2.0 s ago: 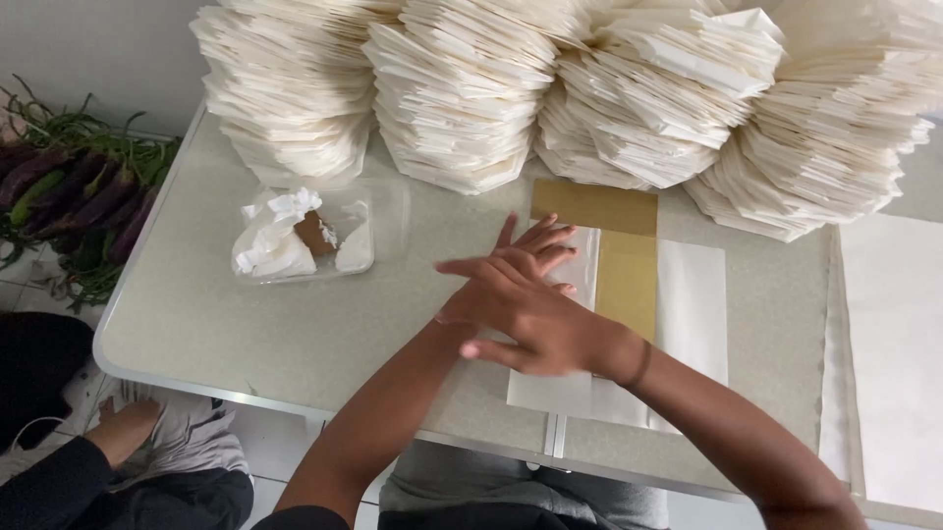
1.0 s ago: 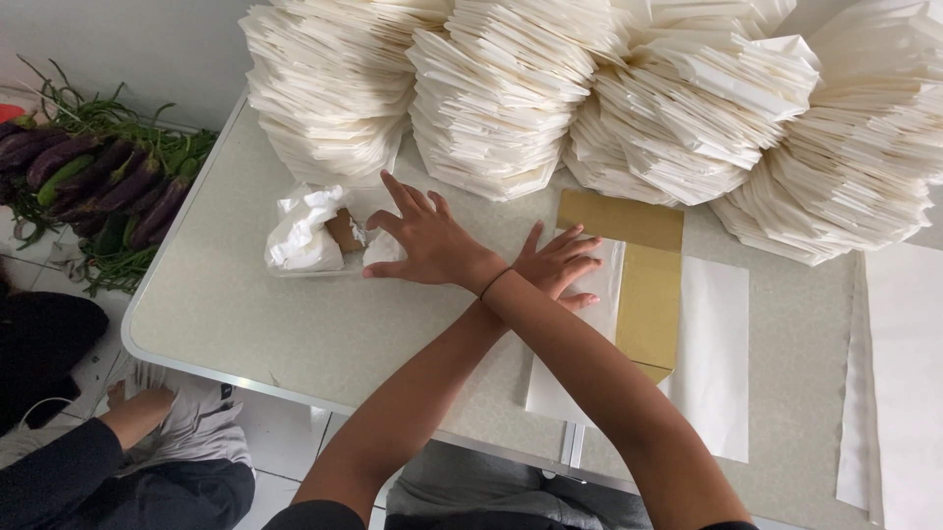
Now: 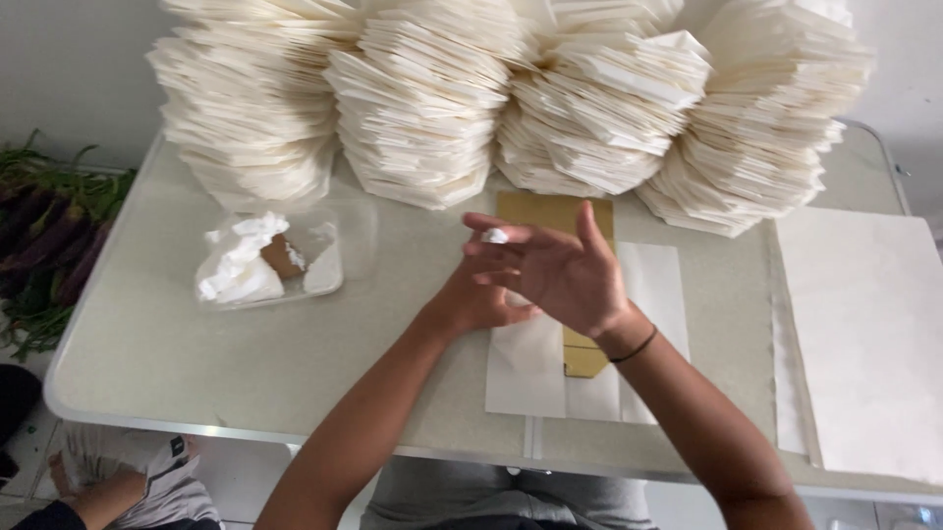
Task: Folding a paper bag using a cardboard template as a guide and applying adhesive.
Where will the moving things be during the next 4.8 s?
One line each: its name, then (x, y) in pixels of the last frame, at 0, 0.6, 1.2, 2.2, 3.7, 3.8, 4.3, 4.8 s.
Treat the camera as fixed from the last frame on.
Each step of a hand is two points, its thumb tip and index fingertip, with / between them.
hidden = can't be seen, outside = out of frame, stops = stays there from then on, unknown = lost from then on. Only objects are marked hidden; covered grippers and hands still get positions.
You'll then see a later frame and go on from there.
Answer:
left hand: (539, 312)/(534, 273) (543, 345)/(547, 261) stops
right hand: (595, 205)/(495, 236) (582, 325)/(558, 302) (586, 321)/(557, 311) (601, 317)/(565, 297) (572, 364)/(558, 313) (572, 363)/(558, 317) (574, 366)/(559, 326) (574, 363)/(557, 325)

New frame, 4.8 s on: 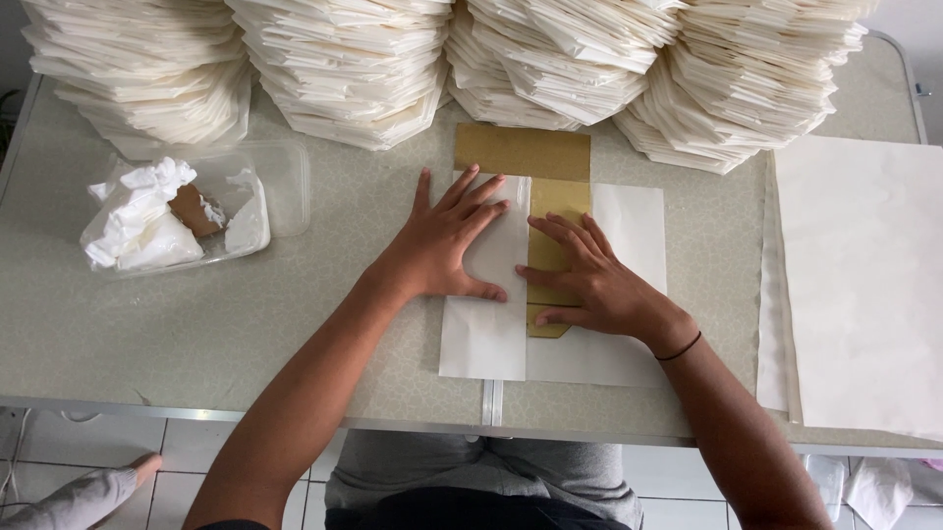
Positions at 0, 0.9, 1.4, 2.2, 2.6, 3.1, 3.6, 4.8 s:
right hand: (537, 322)/(519, 281) (535, 326)/(519, 297) (531, 320)/(518, 276) (533, 327)/(519, 304) (531, 318)/(518, 290) (538, 292)/(520, 259) (534, 315)/(518, 294) (560, 294)/(530, 274)

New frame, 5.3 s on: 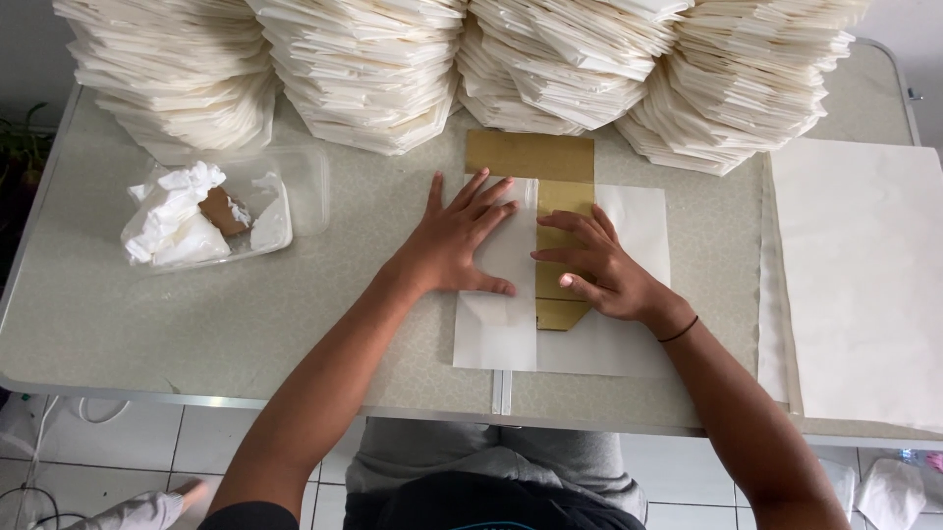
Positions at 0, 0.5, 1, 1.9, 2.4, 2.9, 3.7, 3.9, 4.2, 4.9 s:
left hand: (516, 297)/(518, 209) (515, 297)/(519, 208) (516, 297)/(519, 207) (518, 297)/(518, 209) (516, 296)/(516, 208) (521, 282)/(515, 180) (504, 235)/(515, 211) (511, 236)/(519, 210) (508, 236)/(518, 209) (513, 246)/(521, 210)
right hand: (560, 283)/(535, 263) (556, 287)/(534, 265) (541, 305)/(527, 283) (548, 325)/(528, 305) (599, 280)/(566, 265) (444, 282)/(417, 224) (247, 255)/(267, 205) (244, 254)/(257, 206) (247, 255)/(261, 208) (209, 227)/(213, 187)

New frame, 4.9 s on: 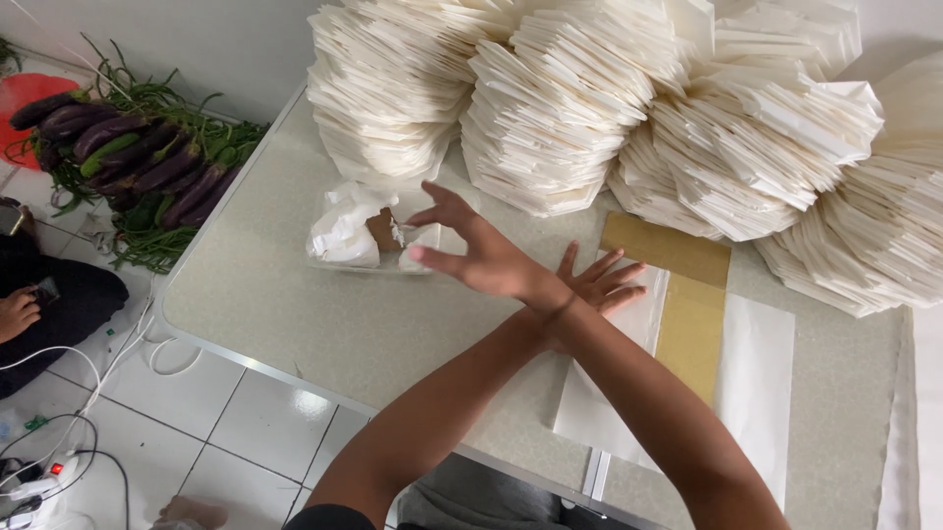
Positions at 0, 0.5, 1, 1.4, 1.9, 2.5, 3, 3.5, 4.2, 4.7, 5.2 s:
white paper sheet (bag blank): (678, 386) (665, 371) (682, 373) (692, 373) stops
left hand: (623, 329)/(641, 297) (623, 381)/(628, 293) (632, 398)/(647, 301) (636, 404)/(654, 300) stops
right hand: (410, 252)/(408, 216) (707, 340)/(637, 308) (675, 415)/(657, 377) (674, 420)/(653, 386) (671, 416)/(648, 379) (672, 420)/(650, 384) (675, 430)/(652, 399) (674, 439)/(650, 404) (681, 472)/(643, 429) (688, 485)/(640, 434) (692, 478)/(646, 438)

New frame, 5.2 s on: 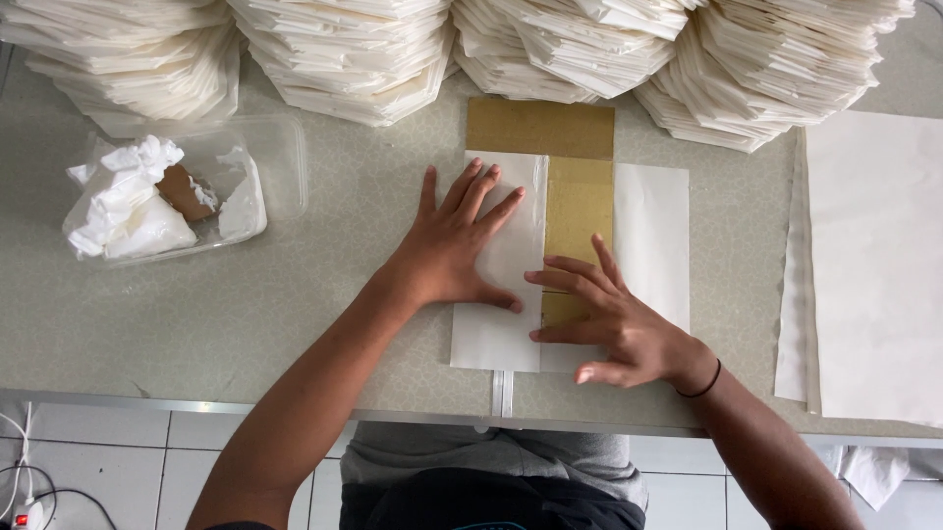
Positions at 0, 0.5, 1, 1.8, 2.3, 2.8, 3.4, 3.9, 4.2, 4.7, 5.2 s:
right hand: (573, 384)/(535, 349) (542, 397)/(541, 305) (502, 397)/(532, 314) (494, 424)/(524, 340) (494, 397)/(528, 320) (499, 427)/(533, 341) (515, 430)/(533, 355) (514, 426)/(521, 361) (537, 401)/(536, 333) (547, 419)/(525, 367) (549, 423)/(523, 369)

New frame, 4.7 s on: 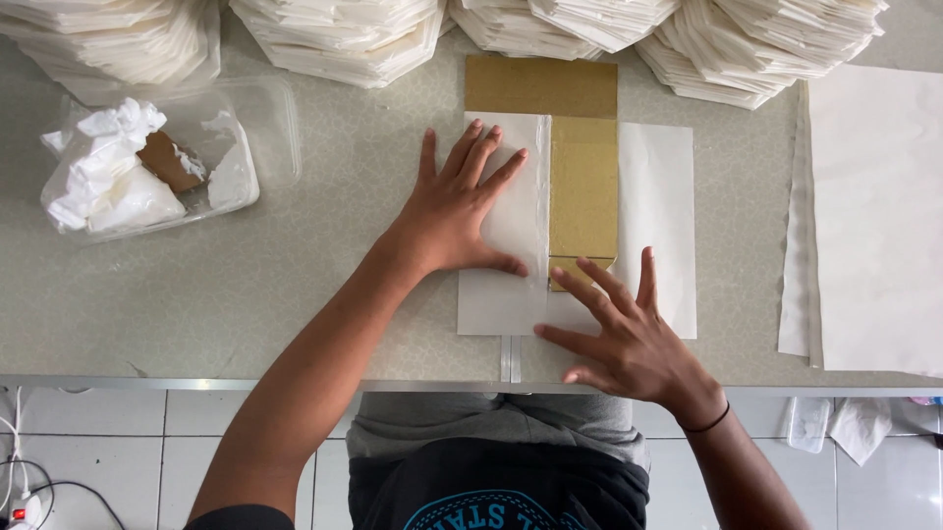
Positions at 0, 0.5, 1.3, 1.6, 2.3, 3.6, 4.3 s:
white paper sheet (bag blank): (578, 227) (578, 227) (578, 227) (578, 228) (542, 229) (546, 232) (551, 233)
left hand: (526, 281)/(523, 150) (528, 282)/(525, 150) (533, 278)/(527, 157) (529, 283)/(526, 159) (535, 281)/(526, 159) (547, 276)/(535, 155) (549, 278)/(537, 155)
right hand: (560, 381)/(535, 331) (562, 385)/(534, 333) (643, 293)/(648, 235) (713, 283)/(716, 239) (655, 267)/(676, 211) (536, 223)/(559, 130) (541, 184)/(567, 93)

